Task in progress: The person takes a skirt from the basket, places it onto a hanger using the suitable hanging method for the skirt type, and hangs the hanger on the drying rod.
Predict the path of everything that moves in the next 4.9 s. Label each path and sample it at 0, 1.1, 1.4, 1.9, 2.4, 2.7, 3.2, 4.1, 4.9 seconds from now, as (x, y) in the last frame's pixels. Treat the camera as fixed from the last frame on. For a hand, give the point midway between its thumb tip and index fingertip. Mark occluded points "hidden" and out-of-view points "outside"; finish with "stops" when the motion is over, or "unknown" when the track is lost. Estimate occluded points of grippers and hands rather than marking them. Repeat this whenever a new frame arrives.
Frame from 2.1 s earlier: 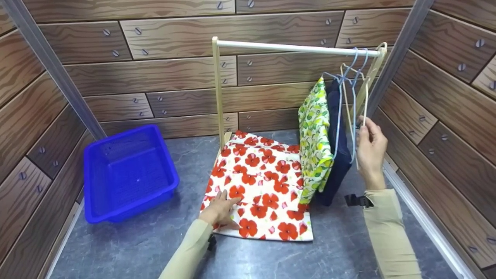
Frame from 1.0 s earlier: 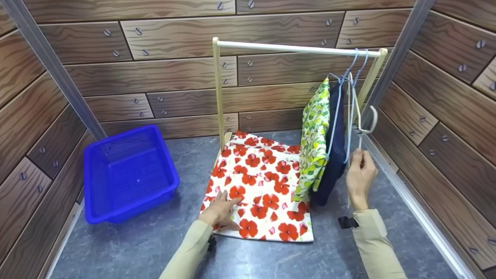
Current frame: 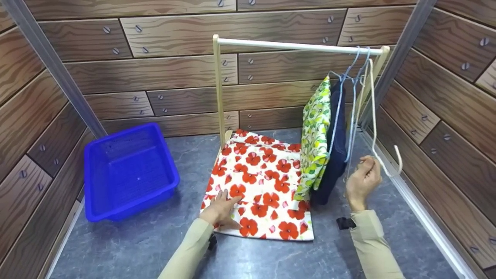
white skirt with red flowers: (260, 185) (260, 185) (260, 185) (260, 185) (260, 185) (260, 185) (260, 185) (257, 179) (251, 171)
cream wire hanger: (372, 132) (321, 130) (302, 131) (282, 142) (293, 143) (305, 142) (311, 155) (302, 153) (317, 166)
right hand: (370, 162) (334, 156) (322, 152) (294, 160) (296, 157) (311, 151) (320, 152) (310, 152) (320, 153)

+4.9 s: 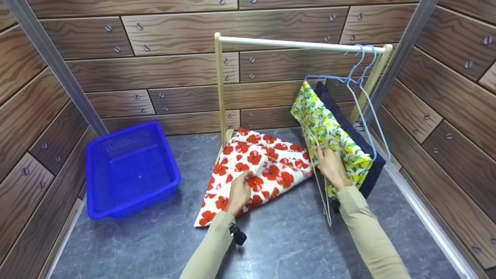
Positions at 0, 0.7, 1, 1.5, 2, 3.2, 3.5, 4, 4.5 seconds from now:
white skirt with red flowers: (252, 170) (251, 171) (249, 166) (248, 167) (250, 170) (254, 178) (254, 181) stops
cream wire hanger: (319, 167) (321, 170) (322, 170) (321, 169) (303, 169) (296, 171) (295, 171) (293, 173) (287, 171)
left hand: (257, 180) (267, 196) (258, 182) (242, 178) (249, 175) (293, 197) (297, 204) (301, 209) (299, 204)
right hand: (322, 154) (325, 157) (324, 155) (323, 159) (311, 159) (303, 159) (301, 160) (296, 157) (293, 162)

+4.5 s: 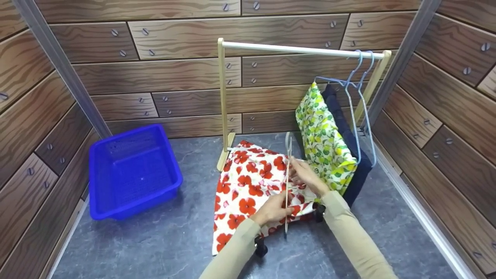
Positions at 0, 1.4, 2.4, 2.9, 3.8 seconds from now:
white skirt with red flowers: (254, 186) (269, 198) (271, 194) (272, 188) (272, 189)
cream wire hanger: (288, 174) (274, 180) (265, 178) (261, 179) (266, 175)
left hand: (300, 207) (274, 167) (277, 167) (271, 166) (277, 163)
right hand: (294, 165) (301, 163) (304, 166) (308, 158) (303, 172)

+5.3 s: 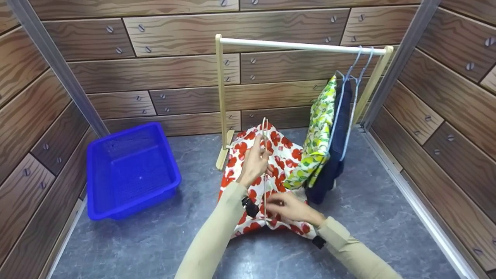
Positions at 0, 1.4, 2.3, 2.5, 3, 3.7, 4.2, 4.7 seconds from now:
white skirt with red flowers: (267, 178) (264, 172) (269, 158) (271, 154) (280, 150) (286, 132) (295, 126) (308, 135)
cream wire hanger: (265, 163) (267, 151) (280, 134) (283, 130) (293, 122) (308, 97) (319, 90) (331, 96)
left hand: (275, 148) (273, 154) (270, 190) (273, 193) (270, 200) (276, 188) (284, 185) (288, 186)
right hand: (271, 211) (270, 193) (279, 177) (281, 173) (285, 162) (297, 140) (312, 131) (322, 134)

